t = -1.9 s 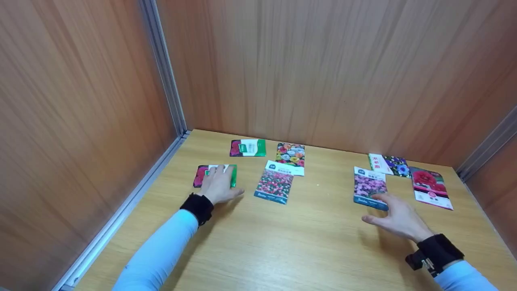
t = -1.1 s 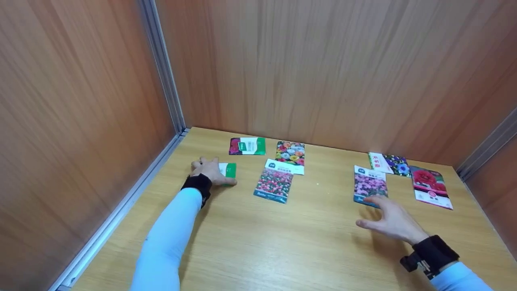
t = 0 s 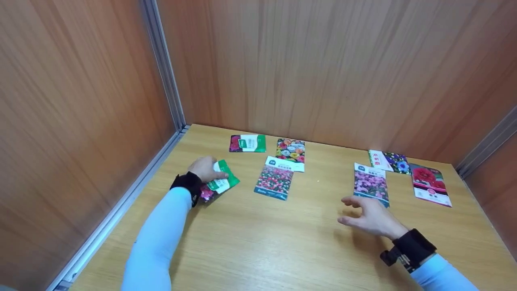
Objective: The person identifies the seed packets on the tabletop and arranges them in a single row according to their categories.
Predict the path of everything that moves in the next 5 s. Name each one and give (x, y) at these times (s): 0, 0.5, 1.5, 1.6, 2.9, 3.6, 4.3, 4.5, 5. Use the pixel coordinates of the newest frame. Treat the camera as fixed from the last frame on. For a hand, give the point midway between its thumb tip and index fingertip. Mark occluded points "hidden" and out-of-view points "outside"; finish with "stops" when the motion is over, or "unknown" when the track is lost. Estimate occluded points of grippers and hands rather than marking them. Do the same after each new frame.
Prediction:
green and white seed packet with magenta picture: (217, 182) (236, 182) (272, 193) (273, 196) (228, 198) (219, 201) (228, 194) stops
left hand: (218, 168) (236, 163) (262, 176) (263, 178) (216, 187) (200, 195) (213, 177) (224, 161) (237, 145)
right hand: (338, 210) (315, 206) (283, 200) (282, 201) (289, 195) (293, 194) (295, 193) (296, 193) (299, 194)

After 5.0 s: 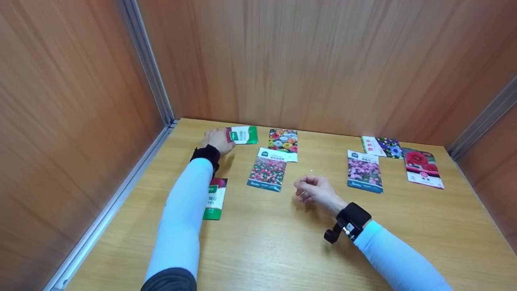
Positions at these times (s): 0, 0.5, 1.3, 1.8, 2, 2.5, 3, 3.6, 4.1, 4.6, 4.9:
green and white seed packet with magenta picture: (240, 135) (240, 134) (237, 147) (237, 145) (235, 145) (243, 135) (260, 174) (264, 205) (269, 186) (257, 204) (253, 213)
left hand: (227, 138) (245, 137) (231, 139) (230, 143) (227, 137) (231, 130) (250, 164) (265, 188) (253, 170) (250, 183) (247, 190)
right hand: (293, 185) (296, 185) (297, 187) (295, 188) (292, 188) (288, 186) (288, 185) (276, 190) (282, 189) (274, 210) (273, 208)

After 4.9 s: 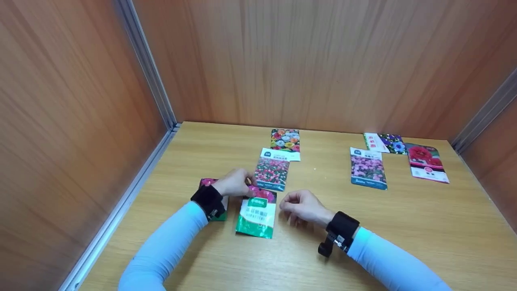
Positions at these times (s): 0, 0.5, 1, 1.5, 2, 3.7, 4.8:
green and white seed packet with magenta picture: (258, 213) (260, 215) (259, 214) (252, 203) (251, 200) stops
seed packet with tiny pink and red flowers: (272, 169) (271, 168) (262, 169) (258, 160) stops
left hand: (251, 191) (254, 190) (253, 197) (259, 214) (256, 213) (302, 220) (303, 233)
right hand: (278, 208) (280, 209) (276, 212) (268, 210) (269, 212) (385, 149) (367, 146)

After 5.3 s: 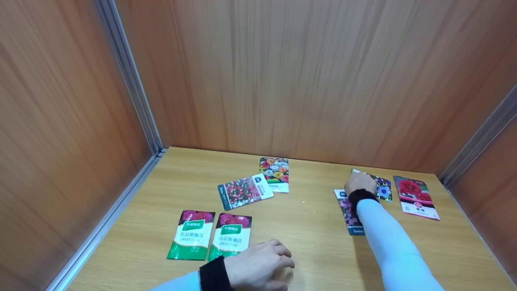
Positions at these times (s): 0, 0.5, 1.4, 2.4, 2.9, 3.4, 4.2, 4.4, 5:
blue cornflower seed packet: (373, 185) (371, 163) (317, 172) (281, 214) (272, 238) (272, 246) stops
left hand: (288, 278) (281, 271) (280, 234) (268, 209) (258, 236) stops
right hand: (348, 185) (367, 172) (323, 183) (300, 205) (286, 222) (280, 230) (273, 230) stops

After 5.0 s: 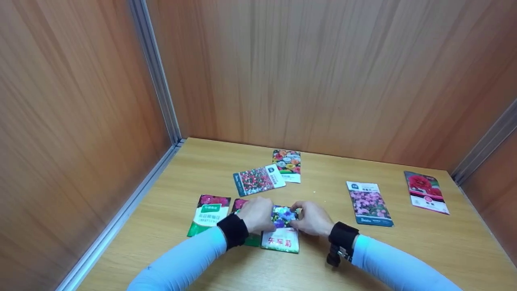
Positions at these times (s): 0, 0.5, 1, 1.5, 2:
left hand: (270, 222) (264, 177) (256, 174) (254, 175) unknown
right hand: (287, 217) (292, 206) stops

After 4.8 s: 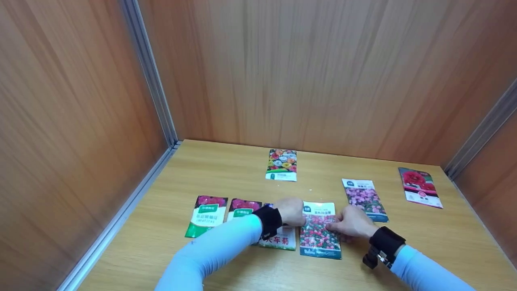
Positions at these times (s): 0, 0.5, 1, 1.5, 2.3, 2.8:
left hand: (298, 219) (298, 219) (300, 215) (304, 204) (291, 187) unknown
right hand: (329, 230) (329, 230) (328, 220) (344, 193) (353, 191) unknown

